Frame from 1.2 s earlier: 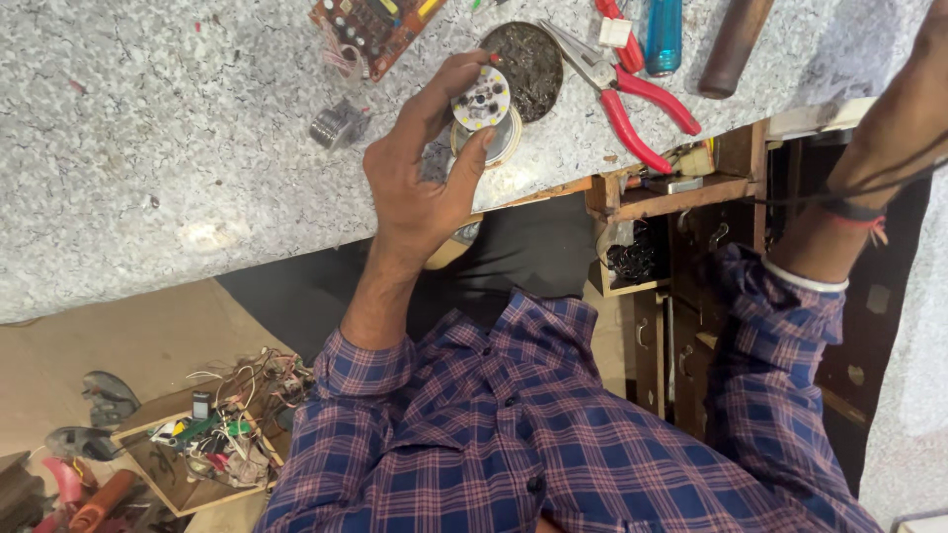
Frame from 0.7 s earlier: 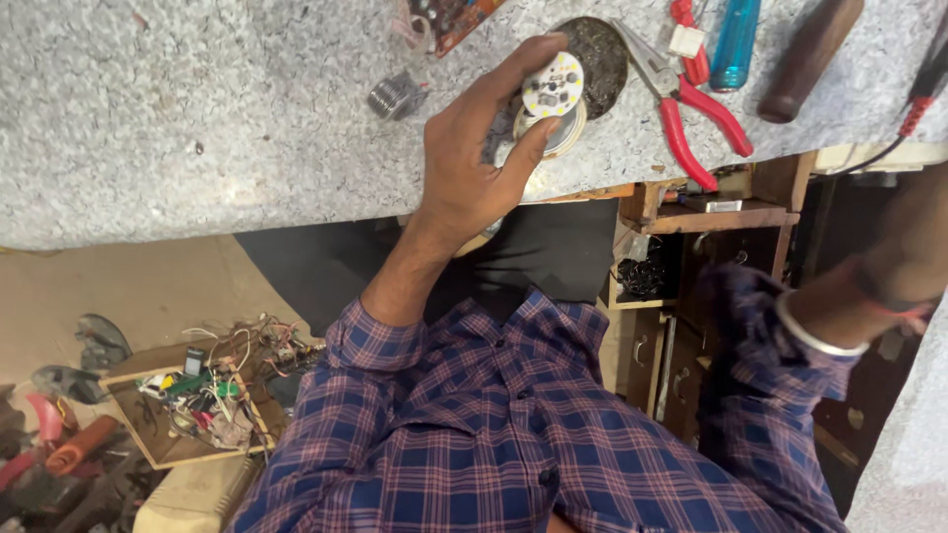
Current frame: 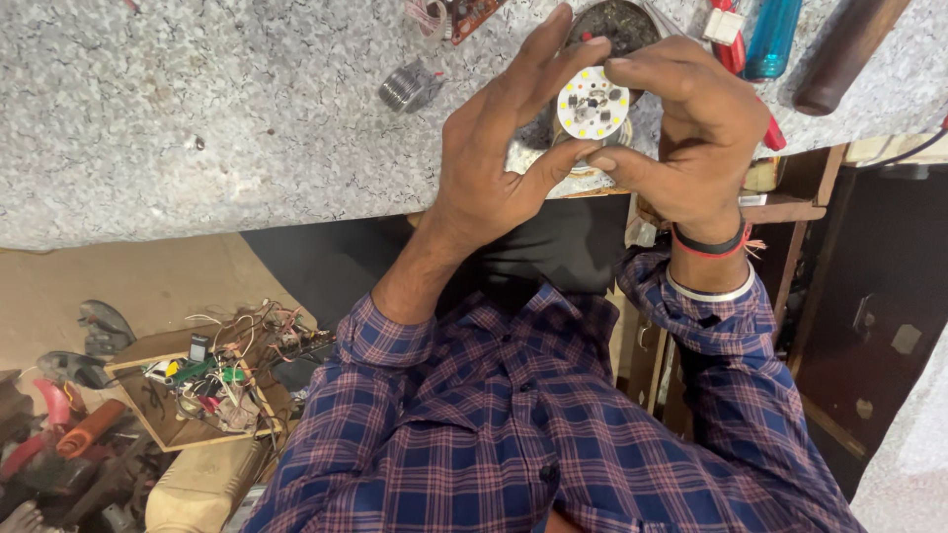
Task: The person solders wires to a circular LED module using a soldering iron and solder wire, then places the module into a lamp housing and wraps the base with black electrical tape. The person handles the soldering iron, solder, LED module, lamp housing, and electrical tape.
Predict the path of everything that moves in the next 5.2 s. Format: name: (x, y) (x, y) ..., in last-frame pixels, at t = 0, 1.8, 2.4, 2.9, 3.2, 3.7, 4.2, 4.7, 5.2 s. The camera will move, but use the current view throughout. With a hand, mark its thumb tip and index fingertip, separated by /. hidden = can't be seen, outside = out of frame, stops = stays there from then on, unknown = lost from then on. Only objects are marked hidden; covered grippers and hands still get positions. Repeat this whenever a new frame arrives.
round white LED module: (592, 104) (546, 133) stops
cream lamp housing: (584, 136) (527, 93) stops
red and black soldering iron: hidden hidden outside outside outside outside (809, 171) (757, 175) (750, 181)
small solder wire spool: (409, 86) (358, 136) hidden hidden hidden (721, 190) (559, 220) (581, 215) (587, 203)
left hand: (598, 154)/(547, 45) (384, 129)/(373, 115) (761, 163)/(772, 151) (790, 141)/(790, 135) (792, 139)/(795, 129) (764, 186)/(737, 180) (592, 196)/(585, 200) (635, 200)/(600, 203) (640, 193)/(603, 196)
right hand: (593, 163)/(621, 71) outside outside outside outside outside (865, 177)/(831, 192) (808, 178)/(787, 170) (799, 181)/(780, 175)

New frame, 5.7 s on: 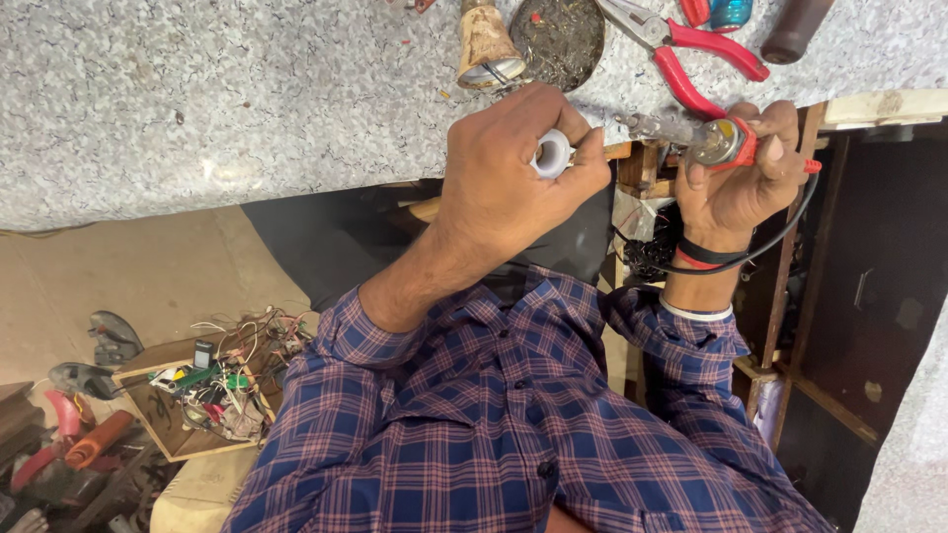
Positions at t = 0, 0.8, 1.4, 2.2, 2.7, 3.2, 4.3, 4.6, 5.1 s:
round white LED module: (508, 86) (508, 86) (508, 86) (508, 86) (505, 87) (521, 76) (535, 75) stops
cream lamp housing: (486, 46) (486, 46) (486, 46) (486, 46) (486, 46) (503, 51) (522, 61) (522, 61) (514, 49)
red and black soldering iron: (729, 144) (723, 143) (723, 145) (741, 133) (742, 131) (775, 141) (721, 150) (709, 153) (662, 184)
small solder wire spool: (550, 152) (550, 150) (560, 147) (467, 75) (408, 30) stops
left hand: (601, 142)/(567, 148) (603, 137)/(569, 146) (611, 133)/(576, 134) (416, 59)/outside (506, 109)/(487, 84) (509, 77)/(504, 101) (518, 82)/(528, 65) stops
right hand: (776, 141)/(760, 133) (775, 142)/(758, 135) (778, 141)/(759, 131) (793, 134)/(769, 129) (792, 130)/(768, 131) (823, 162)/(814, 141) (719, 179)/(755, 141) (714, 188)/(744, 147) (664, 219)/(678, 200)

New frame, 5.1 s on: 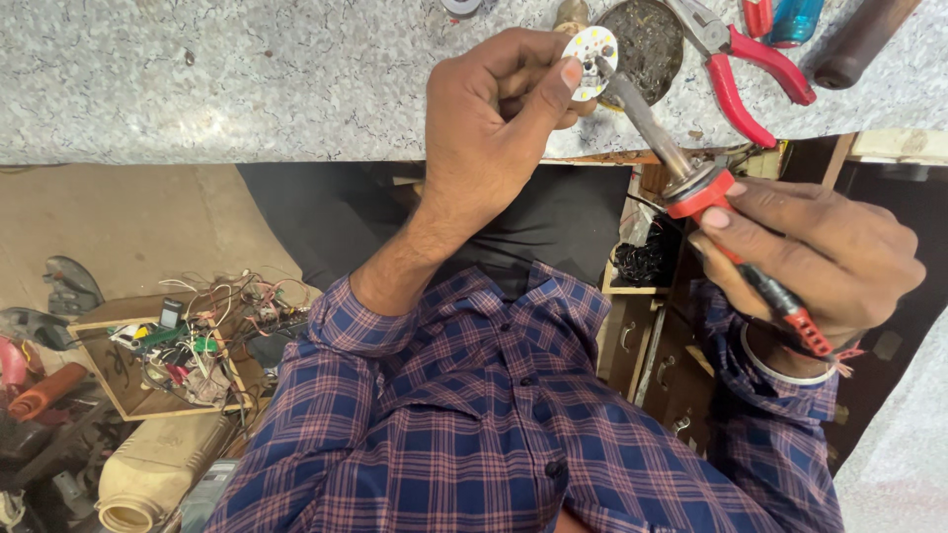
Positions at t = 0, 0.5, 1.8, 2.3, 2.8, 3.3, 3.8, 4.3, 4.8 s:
round white LED module: (588, 64) (581, 75) (588, 83) (583, 92) (608, 89) (610, 109) (631, 122) stops
cream lamp housing: (573, 33) (573, 34) (581, 44) (583, 53) (598, 44) (603, 58) (622, 74) (633, 86) (636, 82)
left hand: (571, 71)/(581, 55) (564, 73)/(580, 57) (562, 82)/(570, 69) (561, 88)/(564, 80) (588, 95)/(595, 75) (594, 113)/(601, 91) (586, 155)/(616, 101) (633, 143)/(634, 85) (624, 138)/(611, 117)

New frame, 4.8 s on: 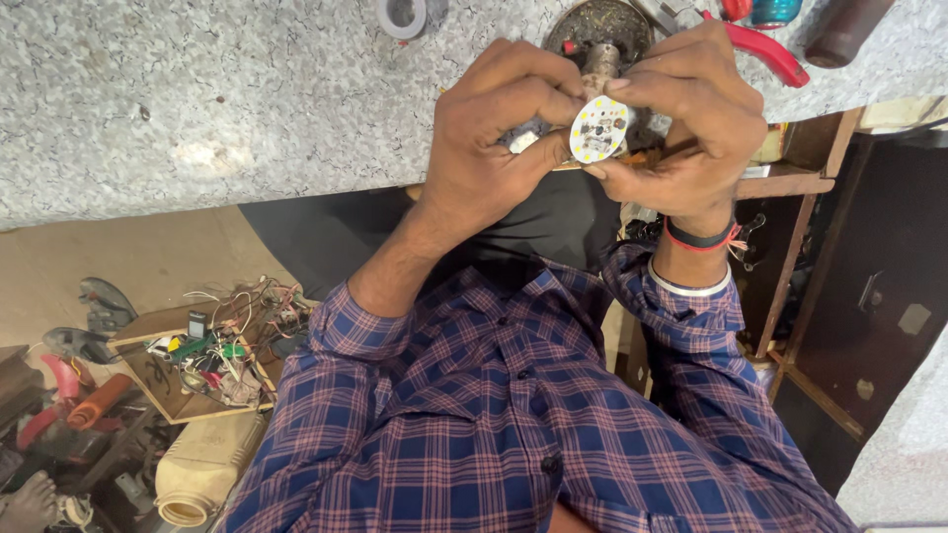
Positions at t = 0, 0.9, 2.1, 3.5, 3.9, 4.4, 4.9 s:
round white LED module: (598, 130) (624, 107) (583, 98) (553, 80) (555, 87) (553, 85) (525, 71)
cream lamp housing: (597, 87) (582, 117) (571, 101) (544, 70) (536, 77) (526, 84) (507, 70)
left hand: (594, 143)/(576, 124) (601, 166)/(621, 54) (591, 128)/(574, 43) (551, 98)/(545, 40) (544, 92)/(537, 43) (544, 83)/(528, 55) (519, 60)/(504, 41)
right hand: (578, 159)/(616, 89) (597, 142)/(650, 66) (586, 127)/(595, 108) (559, 107)/(569, 85) (557, 84)/(577, 35) (546, 80)/(559, 61) (537, 62)/(535, 30)

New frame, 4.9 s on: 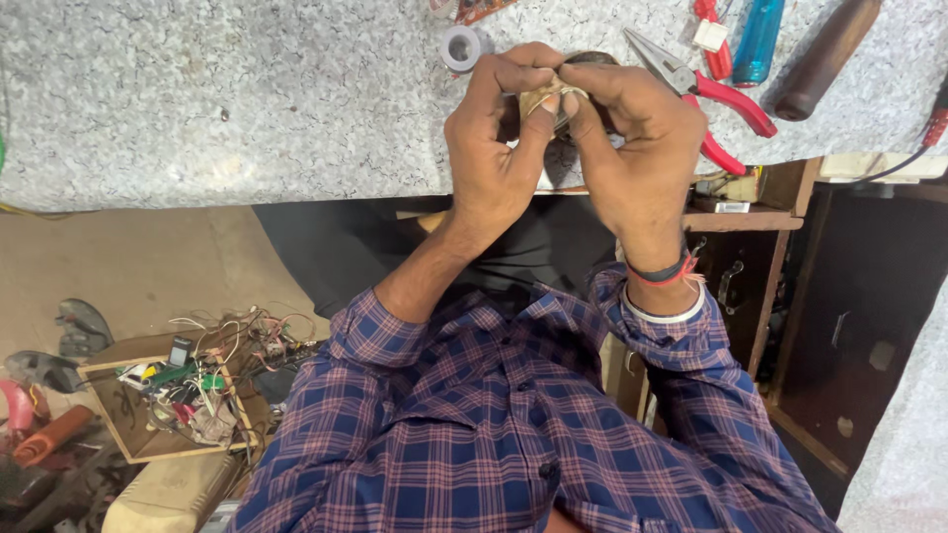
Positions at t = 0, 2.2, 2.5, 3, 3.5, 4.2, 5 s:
round white LED module: (557, 107) (567, 68) hidden hidden hidden hidden hidden
cream lamp housing: (542, 105) (546, 75) (556, 84) (553, 100) (580, 103) (674, 94) (652, 52)
white bulb dome: hidden hidden (606, 63) (605, 84) (636, 83) (720, 95) (701, 47)
left hand: (552, 99)/(541, 82) (574, 124)/(546, 41) (574, 129)/(552, 45) (577, 142)/(553, 53) (601, 153)/(581, 44) (668, 75)/(663, 52) (628, 51)/(636, 15)

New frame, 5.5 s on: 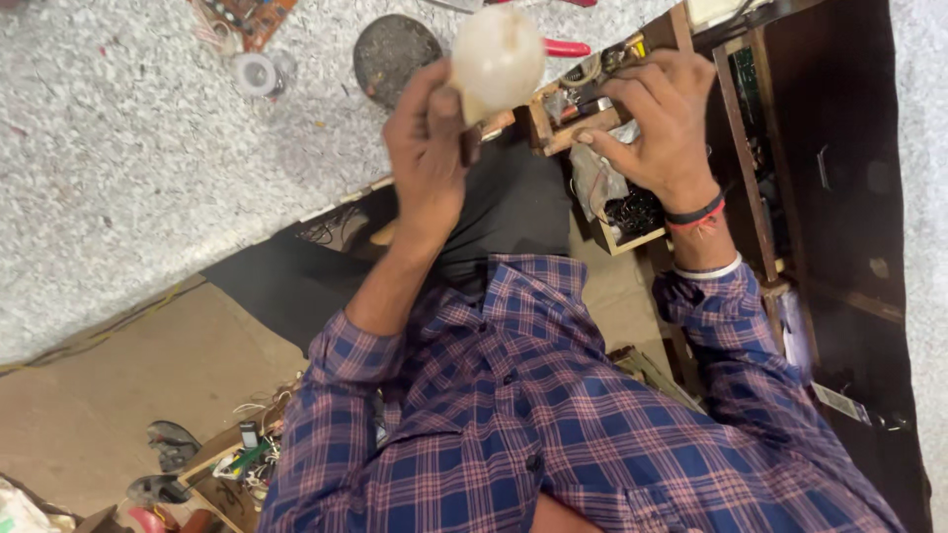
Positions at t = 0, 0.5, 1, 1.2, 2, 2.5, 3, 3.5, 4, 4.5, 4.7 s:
cream lamp housing: (468, 107) (496, 99) (468, 117) (423, 126) (408, 40) (466, 53) (418, 21) (445, 38) hidden hidden hidden
white bulb dome: (498, 55) (550, 53) (518, 101) (452, 155) (472, 54) (503, 25) outside outside (417, 67) (440, 72) (443, 81)
wooden drawer of small parts: (607, 98) (620, 125) (609, 134) stops
black electrical tape roll: hidden (607, 158) (606, 157) (625, 145) outside outside outside (498, 28) (482, 34) (489, 34) (491, 27)
left hand: (448, 101)/(467, 64) (520, 117)/(494, 44) (490, 154)/(454, 89) (460, 145)/(413, 81) (380, 41)/outside (462, 77)/(456, 19) (417, 46)/outside (450, 67)/outside (474, 71)/(428, 25) (482, 85)/(437, 33) (491, 92)/(448, 41)
right hand: (587, 128)/(614, 97) (623, 170)/(647, 180) (593, 176)/(609, 131) (610, 165)/(623, 125) outside outside (568, 27)/(552, 19) (503, 70)/(507, 46) (488, 79)/(495, 49) (490, 81)/(497, 55) (495, 71)/(502, 46)

